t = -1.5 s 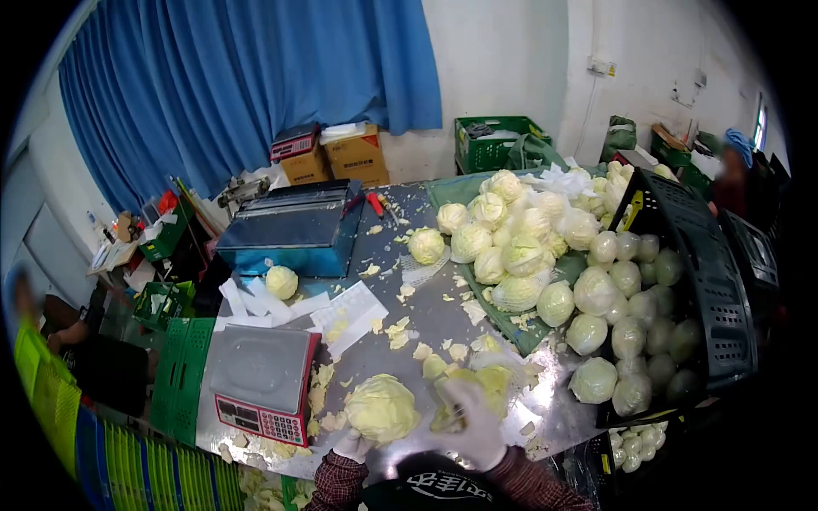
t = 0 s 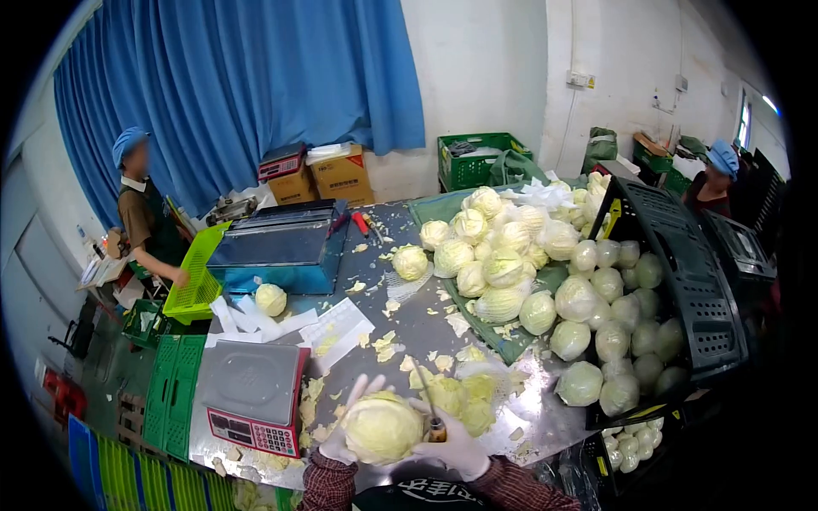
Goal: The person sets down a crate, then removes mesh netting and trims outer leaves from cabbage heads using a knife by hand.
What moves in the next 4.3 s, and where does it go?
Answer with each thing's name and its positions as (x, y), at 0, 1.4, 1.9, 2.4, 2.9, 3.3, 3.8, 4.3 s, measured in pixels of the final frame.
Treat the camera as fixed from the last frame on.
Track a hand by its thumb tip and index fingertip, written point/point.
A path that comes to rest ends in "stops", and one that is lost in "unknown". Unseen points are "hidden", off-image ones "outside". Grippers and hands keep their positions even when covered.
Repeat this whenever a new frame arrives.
knife with yellow handle: (429, 404) (416, 437) (432, 419) (428, 437) (437, 409) (461, 388) (423, 432) (424, 412)
pale cabbage head: (382, 428) (410, 424) (410, 425) (410, 424) (412, 423) (398, 419) (415, 418) (410, 424)
left hand: (354, 452)/(369, 379) (429, 441)/(387, 413) (428, 440)/(387, 411) (429, 440)/(388, 412) (429, 444)/(385, 413) (420, 435)/(378, 406) (431, 431)/(391, 402) (429, 441)/(390, 411)
right hand: (413, 443)/(416, 406) (431, 452)/(434, 428) (430, 424)/(440, 400) (428, 449)/(434, 427) (432, 426)/(451, 397) (457, 412)/(466, 403) (437, 445)/(446, 441) (425, 429)/(429, 414)

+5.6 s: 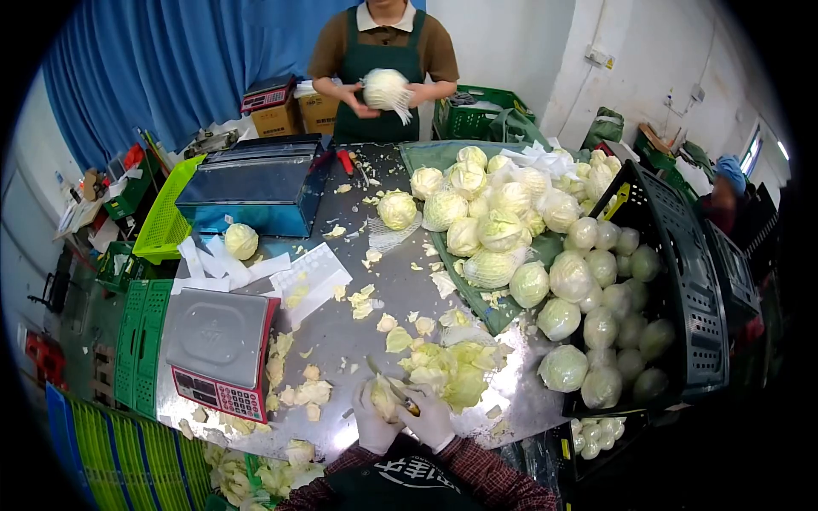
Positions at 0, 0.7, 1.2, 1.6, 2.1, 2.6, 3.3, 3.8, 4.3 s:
knife with yellow handle: (394, 390) (400, 385) (382, 383) (401, 409) (453, 351) (436, 374) hidden hidden (426, 379)
pale cabbage head: (386, 397) (388, 395) (386, 394) (388, 394) (384, 398) (231, 331) (212, 348) (210, 349) (225, 344)
left hand: (409, 419)/(370, 385) (409, 414)/(369, 383) (407, 414)/(367, 383) (404, 413)/(363, 380) (405, 415)/(362, 385) (219, 340)/(215, 324) (225, 350)/(169, 351) (215, 356)/(169, 362) (233, 353)/(184, 353)
right hand: (398, 409)/(404, 388) (393, 405)/(406, 389) (387, 404)/(392, 393) (413, 426)/(423, 420) (444, 374)/(448, 379) (435, 392)/(434, 390) (436, 396)/(437, 387) (438, 399)/(441, 386) (434, 411)/(434, 398)

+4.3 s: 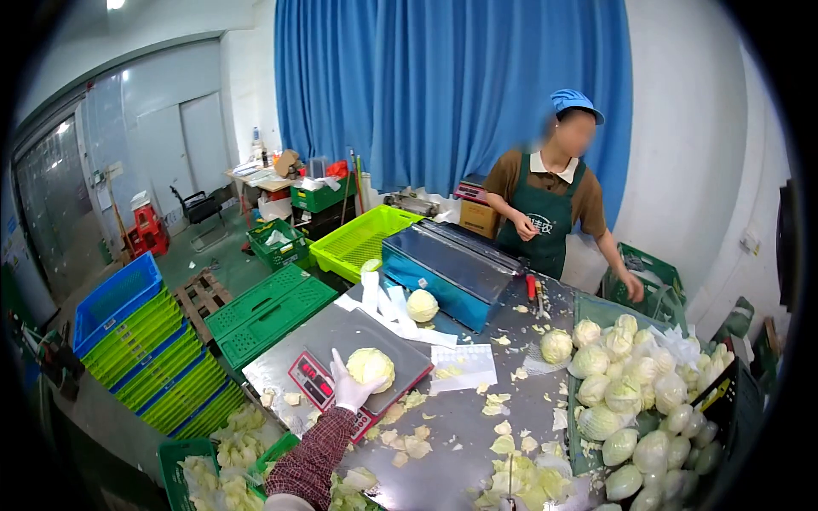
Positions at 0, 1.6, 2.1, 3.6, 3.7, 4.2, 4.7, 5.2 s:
knife with yellow handle: (511, 479) hidden outside (489, 491) (486, 489) (507, 482) (482, 477) (478, 470)
pale cabbage head: (371, 369) hidden (618, 341) stops
green cabbage head: (608, 507) (608, 507) (608, 507) (512, 463) (512, 463) (492, 464) (469, 477) (472, 475)
clear plastic wrap: outside outside outside (482, 471) (482, 473) (465, 473) (449, 481) (452, 479)

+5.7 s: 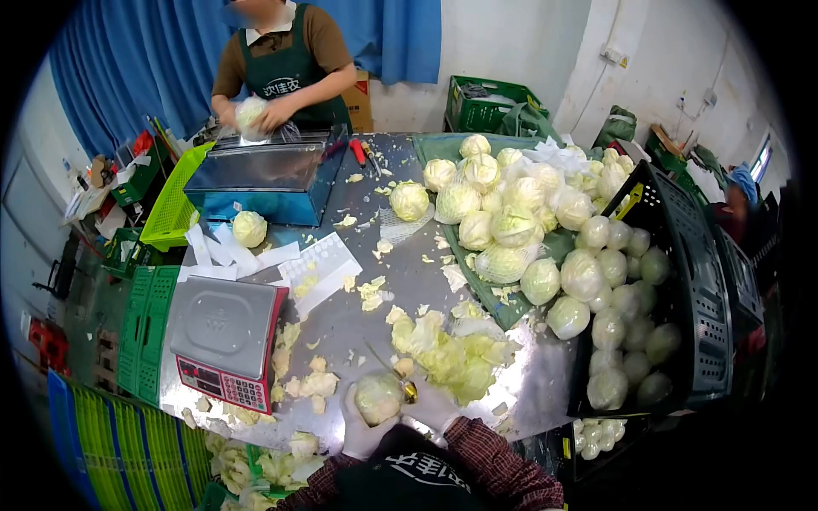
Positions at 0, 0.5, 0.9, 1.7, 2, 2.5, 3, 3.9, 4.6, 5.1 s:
knife with yellow handle: (395, 374) (381, 374) (365, 393) (408, 362) (558, 347) (410, 386) (406, 321) (382, 375) (404, 392) (400, 391)
green cabbage head: (378, 397) (367, 395) (387, 400) (373, 415) (372, 395) (375, 394) (386, 389) (383, 378) (393, 378) (392, 386)
white foam mesh net: hidden hidden hidden (370, 422) (372, 409) (378, 411) (423, 399) hidden (444, 392) (444, 392)
clear plastic wrap: (378, 397) (367, 395) (387, 400) (398, 418) (549, 347) hidden hidden hidden hidden hidden
left hand: (398, 419)/(354, 387) (387, 416)/(348, 381) (406, 416)/(367, 383) (371, 419)/(365, 393) (370, 406)/(377, 378) (345, 391)/(371, 378) (349, 385)/(386, 371) (363, 399)/(394, 404) (404, 405)/(370, 361) (400, 412)/(365, 368)
right hand: (401, 407)/(407, 381) (380, 394)/(388, 366) (397, 395)/(398, 387) (404, 413)/(407, 409) (536, 343)/(540, 343) (399, 409)/(406, 393) (408, 350)/(419, 340) (389, 396)/(401, 368) (419, 412)/(426, 406) (450, 366)/(452, 368)

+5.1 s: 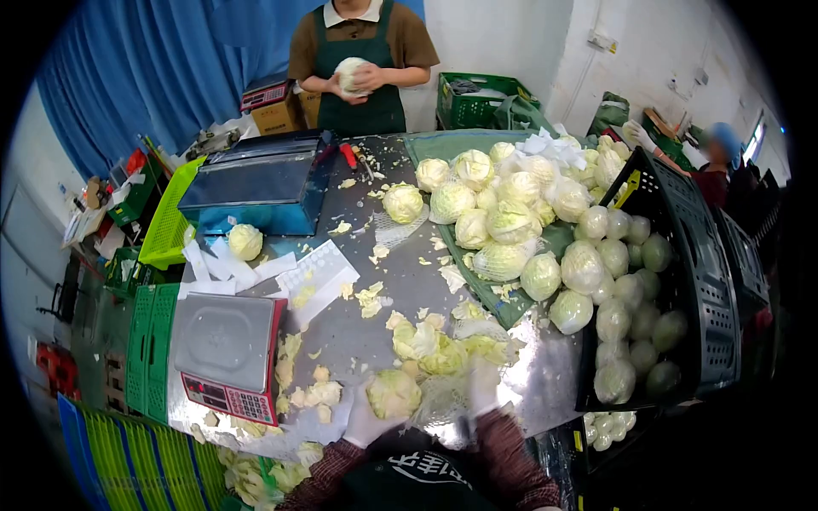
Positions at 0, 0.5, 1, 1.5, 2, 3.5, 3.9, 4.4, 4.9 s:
knife with yellow handle: (403, 397) (399, 397) (465, 360) (422, 348) (438, 365) (391, 393) (460, 339) (396, 376) (408, 400)
green cabbage head: (394, 393) (393, 390) (394, 394) (377, 402) (402, 419) (380, 406) (379, 409) (395, 403) (401, 390)
white foam mesh net: (442, 399) (442, 399) (442, 399) (442, 399) hidden (444, 382) stops
left hand: (405, 417)/(367, 376) (406, 416)/(366, 371) (405, 422)/(368, 376) (386, 416)/(361, 395) (393, 444)/(405, 399) (396, 432)/(362, 392) (362, 407)/(375, 399) (399, 430)/(389, 379) (411, 413)/(379, 370)
right hand: (452, 369)/(455, 371) (413, 418)/(420, 410) (436, 377)/(448, 368) (406, 386)/(426, 364) (424, 395)/(429, 382) (405, 408)/(412, 388) (448, 372)/(467, 351) (403, 402)/(408, 375) (422, 422)/(431, 417)

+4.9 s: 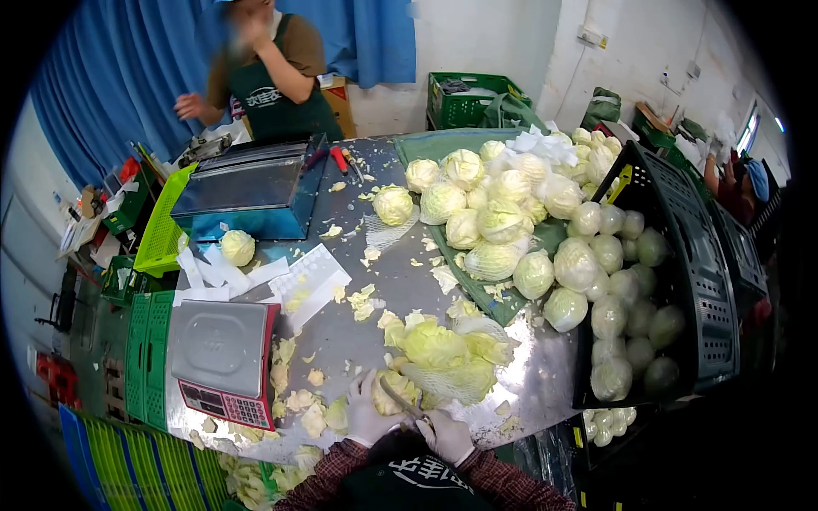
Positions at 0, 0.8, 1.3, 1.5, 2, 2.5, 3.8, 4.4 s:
knife with yellow handle: (403, 402) (404, 370) (462, 335) (431, 355) (416, 374) (338, 411) (344, 396) (497, 398)
green cabbage head: (395, 392) (387, 405) (325, 398) (335, 380) (340, 376) (335, 363) (343, 452) (345, 389)
left hand: (406, 415)/(372, 373) (394, 428)/(365, 384) (302, 393)/(344, 367) (290, 383)/(337, 354) (294, 378)/(333, 350) (285, 376)/(328, 345) (295, 418)/(384, 426) (324, 380)/(362, 368)
right hand: (417, 424)/(426, 419) (404, 392)/(415, 378) (455, 357)/(465, 342) (413, 379)/(421, 346) (391, 380)/(396, 366) (362, 414)/(368, 386) (363, 429)/(352, 394) (453, 421)/(456, 403)

